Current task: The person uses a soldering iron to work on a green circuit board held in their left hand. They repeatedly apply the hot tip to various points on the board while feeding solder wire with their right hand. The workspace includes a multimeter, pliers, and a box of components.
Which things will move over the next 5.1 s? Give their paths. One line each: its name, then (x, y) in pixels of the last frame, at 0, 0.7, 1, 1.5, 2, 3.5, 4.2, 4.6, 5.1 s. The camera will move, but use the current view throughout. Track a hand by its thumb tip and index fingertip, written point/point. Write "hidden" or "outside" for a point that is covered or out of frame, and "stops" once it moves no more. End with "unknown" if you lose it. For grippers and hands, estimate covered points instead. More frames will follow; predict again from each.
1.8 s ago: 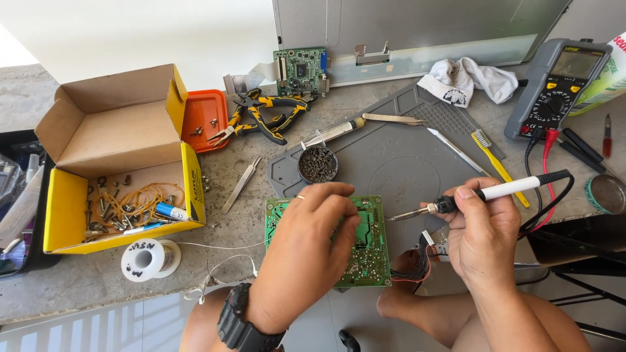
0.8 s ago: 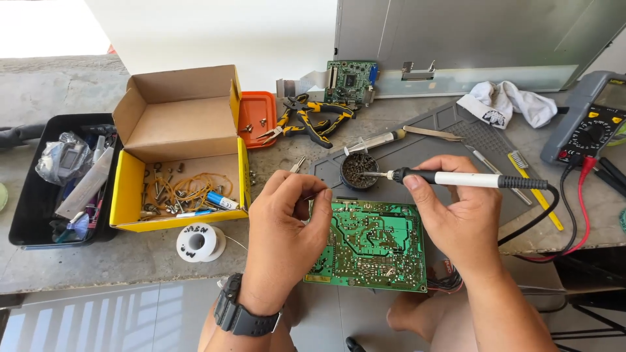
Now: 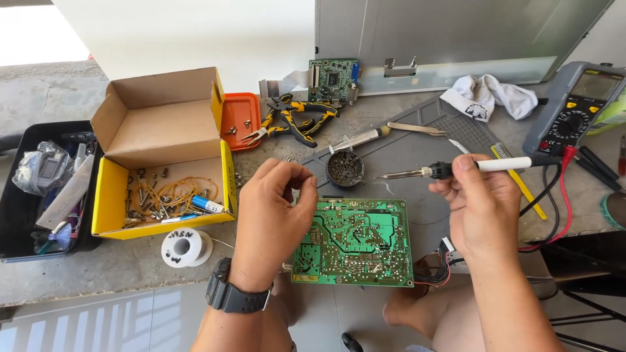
white-handled soldering iron: (475, 166) (490, 180) (500, 183) (498, 186) (506, 212) (496, 214) stops
thin silver solder wire: (225, 244) (226, 235) (227, 234) (233, 237) (262, 244) stops
left hand: (310, 181)/(310, 187) (325, 175)/(326, 180) (324, 179)/(327, 182) (329, 179)/(330, 179) (381, 230)/(377, 231) (385, 231)/(383, 235) (385, 232)/(384, 236) (382, 225)/(377, 230) (381, 226)/(377, 229)
right hand: (462, 160)/(461, 162) (468, 172)/(471, 173) (479, 174)/(482, 174) (477, 179)/(478, 180) (487, 208)/(483, 214) (476, 211)/(471, 216) stops

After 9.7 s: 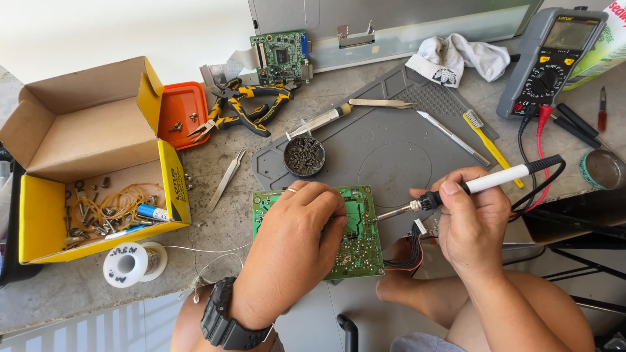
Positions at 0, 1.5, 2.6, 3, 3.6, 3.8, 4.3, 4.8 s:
white-handled soldering iron: (469, 187) (473, 177) (460, 163) (463, 164) (468, 168) (467, 168) (487, 181) (487, 195)
thin silver solder wire: (213, 250) (197, 250) (181, 250) (182, 250) (181, 251) (180, 253) (194, 256) (210, 253)
left hand: (342, 217)/(339, 222) (316, 198)/(317, 197) (285, 167)/(287, 168) (285, 170)/(287, 172) (284, 172)/(284, 175) (279, 179)/(280, 180) (328, 203)/(321, 206) (345, 220)/(342, 226)
right hand: (448, 185)/(444, 191) (455, 171)/(453, 177) (438, 154)/(438, 156) (440, 155)/(441, 158) (447, 158)/(447, 161) (447, 160)/(446, 162) (468, 176)/(465, 177) (471, 192)/(466, 198)

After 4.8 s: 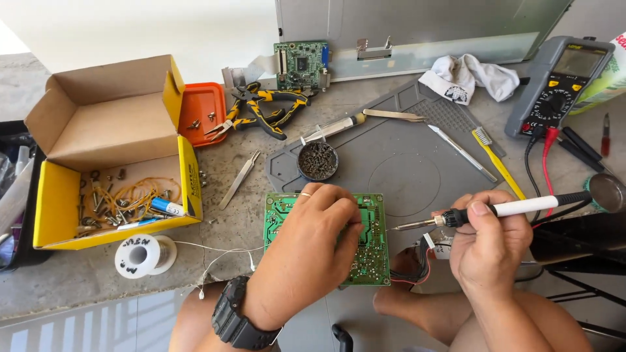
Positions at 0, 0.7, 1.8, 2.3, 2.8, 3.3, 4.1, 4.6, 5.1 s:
white-handled soldering iron: (493, 210) (488, 220) stops
right hand: (477, 206)/(472, 212) (469, 213)/(464, 218) stops

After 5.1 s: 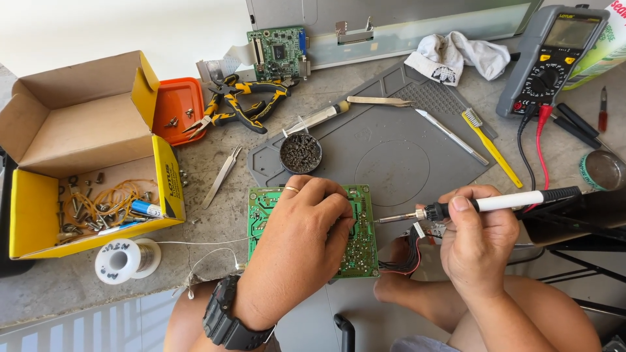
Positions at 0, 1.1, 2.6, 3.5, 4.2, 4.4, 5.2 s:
white-handled soldering iron: (477, 205) (484, 195) (469, 169) (487, 207) (485, 229) (483, 227) (479, 226)
thin silver solder wire: (208, 243) (205, 244) (173, 246) (200, 254) (204, 251) stops
left hand: (346, 215)/(346, 224) (346, 216)/(343, 226) (279, 170)/(281, 174) (339, 231)/(337, 232) (344, 225)/(341, 230) stops
right hand: (459, 199)/(454, 203) (473, 186)/(465, 194) (454, 158)/(450, 162) (474, 200)/(466, 208) (470, 219)/(464, 223) (467, 219)/(461, 222) (461, 217)/(455, 219)

